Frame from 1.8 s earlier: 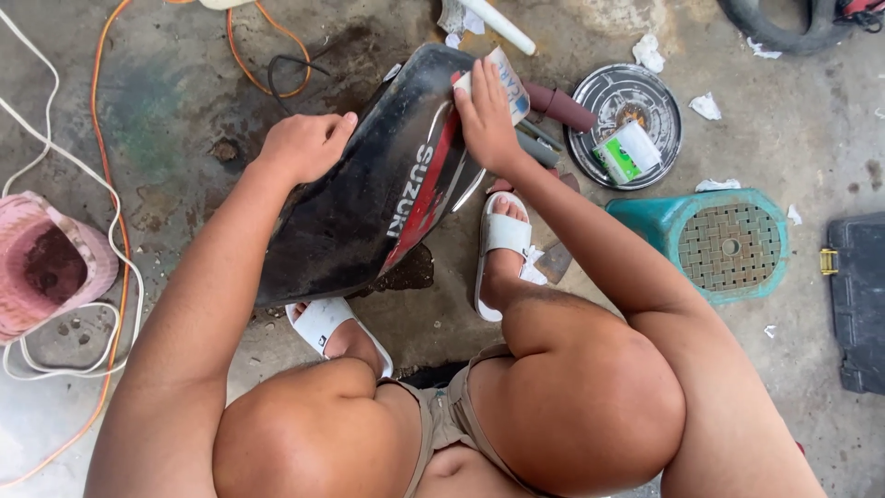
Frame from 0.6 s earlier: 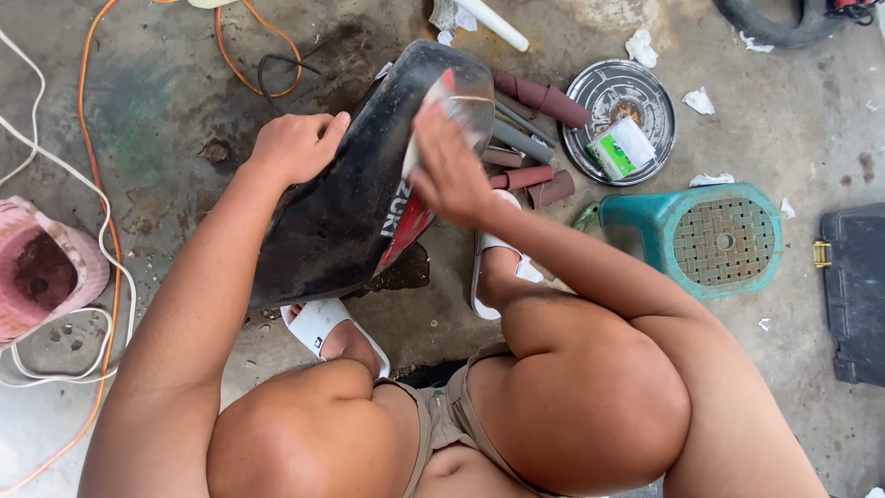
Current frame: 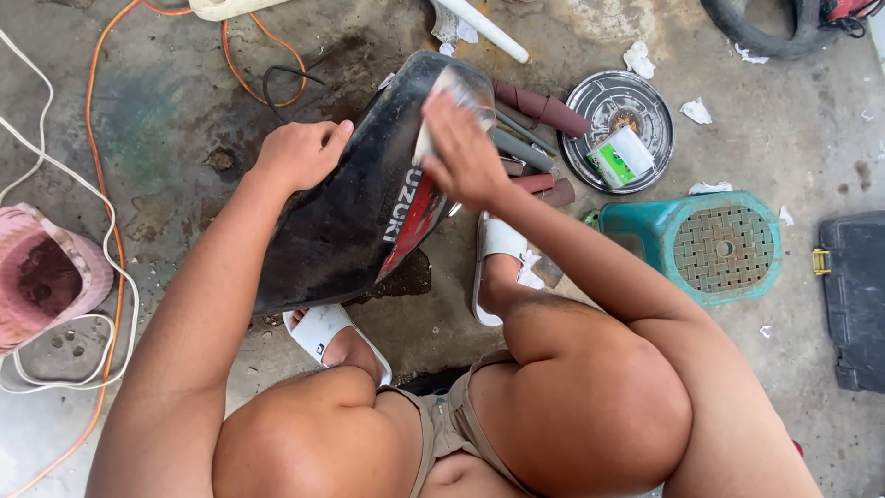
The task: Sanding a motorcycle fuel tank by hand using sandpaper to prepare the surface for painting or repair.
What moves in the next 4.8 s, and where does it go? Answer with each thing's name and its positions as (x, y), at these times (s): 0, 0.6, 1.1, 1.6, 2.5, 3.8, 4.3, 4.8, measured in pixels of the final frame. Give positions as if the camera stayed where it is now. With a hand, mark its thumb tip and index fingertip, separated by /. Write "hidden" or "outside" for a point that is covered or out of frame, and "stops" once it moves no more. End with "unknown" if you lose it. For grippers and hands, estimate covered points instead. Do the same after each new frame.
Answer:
folded sheet of sandpaper: (452, 111) (456, 106) (436, 148) (435, 129) (479, 103) (434, 155) (428, 166) (446, 114)
right hand: (420, 160)/(423, 108) (402, 169)/(425, 99) (388, 215)/(403, 141) (393, 185)/(408, 120) (416, 153)/(452, 87) (393, 225)/(402, 153) (395, 240)/(391, 166) (405, 182)/(418, 112)

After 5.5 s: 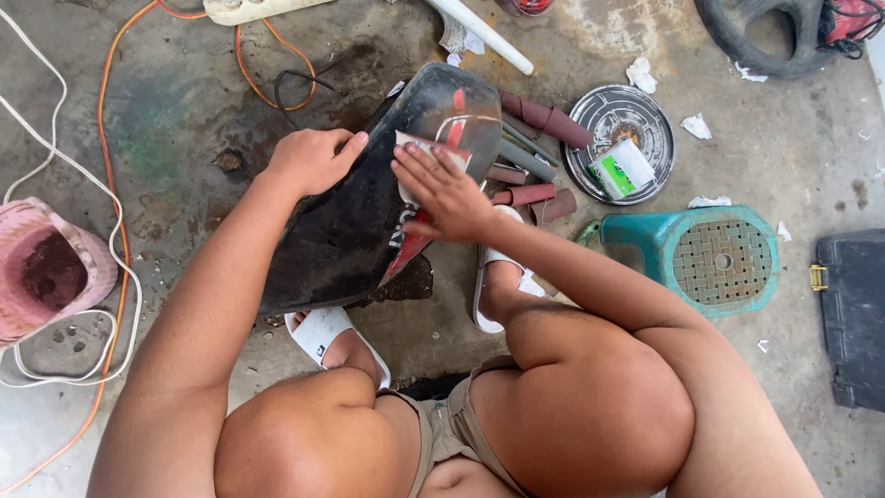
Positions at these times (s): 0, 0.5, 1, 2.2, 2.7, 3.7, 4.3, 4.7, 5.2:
folded sheet of sandpaper: (426, 165) (466, 113) (478, 110) (481, 99) (463, 112) (439, 139) (454, 121) (453, 124) (430, 160)
right hand: (396, 235)/(390, 162) (415, 175)/(433, 111) (422, 161)/(444, 99) (422, 147)/(450, 84) (399, 190)/(423, 108) (399, 217)/(405, 138) (398, 198)/(422, 118) (397, 197)/(420, 118) (392, 239)/(393, 159)

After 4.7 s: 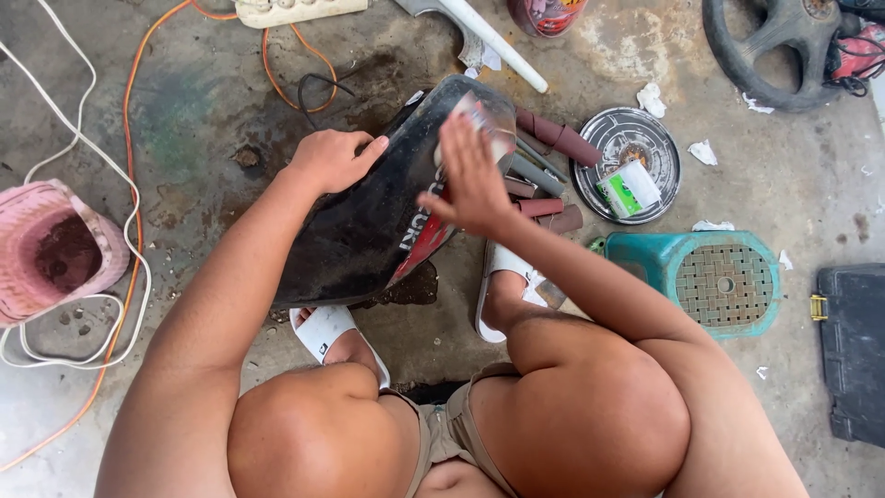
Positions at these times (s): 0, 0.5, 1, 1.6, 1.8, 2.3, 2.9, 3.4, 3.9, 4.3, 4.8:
folded sheet of sandpaper: (472, 133) (447, 166) (472, 123) (457, 141) (472, 121) (480, 121) (472, 131) (490, 115) (478, 129) (481, 128) (460, 144)
right hand: (412, 200)/(440, 126) (405, 241)/(411, 164) (420, 189)/(440, 122) (403, 214)/(424, 138) (418, 186)/(438, 119) (417, 183)/(446, 114) (422, 200)/(437, 129) (426, 170)/(457, 102) (415, 196)/(444, 125) (417, 191)/(450, 122) (416, 208)/(425, 140)

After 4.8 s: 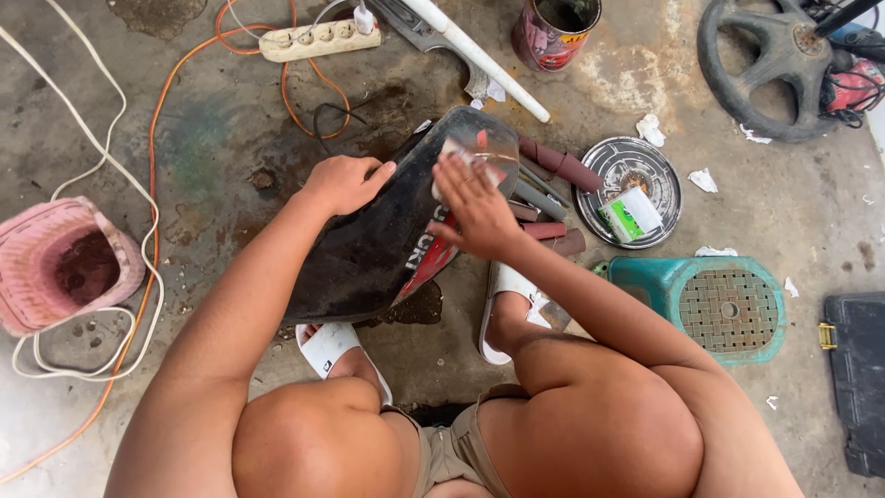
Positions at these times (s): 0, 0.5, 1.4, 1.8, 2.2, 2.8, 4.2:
folded sheet of sandpaper: (466, 169) (483, 164) (463, 172) (468, 167) (490, 149) (459, 180) (489, 152)
right hand: (423, 229)/(433, 165) (428, 225)/(446, 159) (420, 237)/(429, 169) (425, 230)/(436, 165) (432, 210)/(455, 149) (414, 246)/(427, 177) (428, 207)/(460, 143)

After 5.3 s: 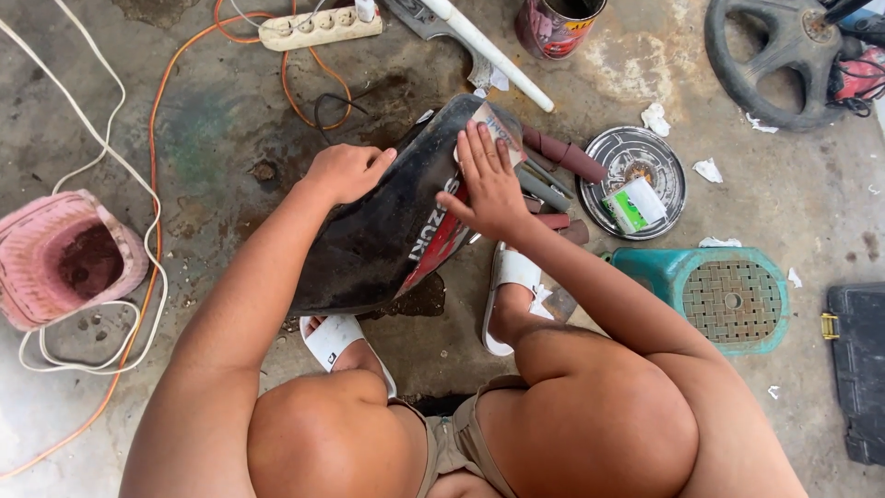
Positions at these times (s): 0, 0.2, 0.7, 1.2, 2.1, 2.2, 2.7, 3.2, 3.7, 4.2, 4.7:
folded sheet of sandpaper: (491, 140) (456, 177) (480, 145) (479, 148) (455, 180) (480, 148) (492, 140) (465, 166) (458, 174) (491, 138) (479, 149)
right hand: (434, 198)/(458, 134) (417, 247)/(424, 175) (432, 204)/(449, 140) (427, 215)/(449, 147) (419, 245)/(422, 177) (432, 208)/(449, 144) (438, 194)/(463, 131) (416, 237)/(433, 168) (421, 234)/(426, 172) (439, 192)/(461, 131) (424, 213)/(450, 147)

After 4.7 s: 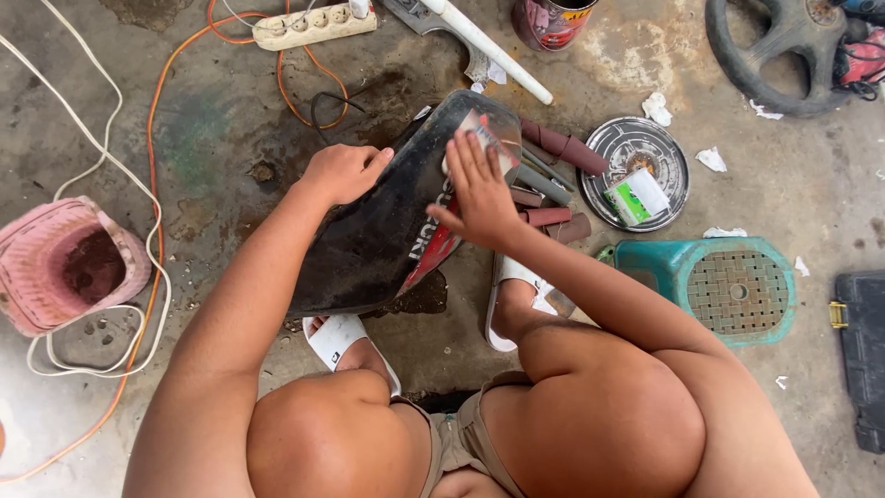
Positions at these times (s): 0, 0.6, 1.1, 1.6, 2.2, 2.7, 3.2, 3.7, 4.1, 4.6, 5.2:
folded sheet of sandpaper: (477, 145) (461, 162) (488, 133) (466, 160) (484, 135) (477, 144) (455, 180) (471, 154) (469, 158) (482, 141) (458, 170)
right hand: (423, 211)/(447, 144) (419, 224)/(428, 161) (436, 188)/(456, 128) (421, 223)/(433, 161) (438, 192)/(450, 132) (430, 207)/(448, 145) (417, 244)/(420, 179) (429, 216)/(438, 156) (428, 216)/(436, 154) (432, 197)/(451, 138) (414, 230)/(424, 166)

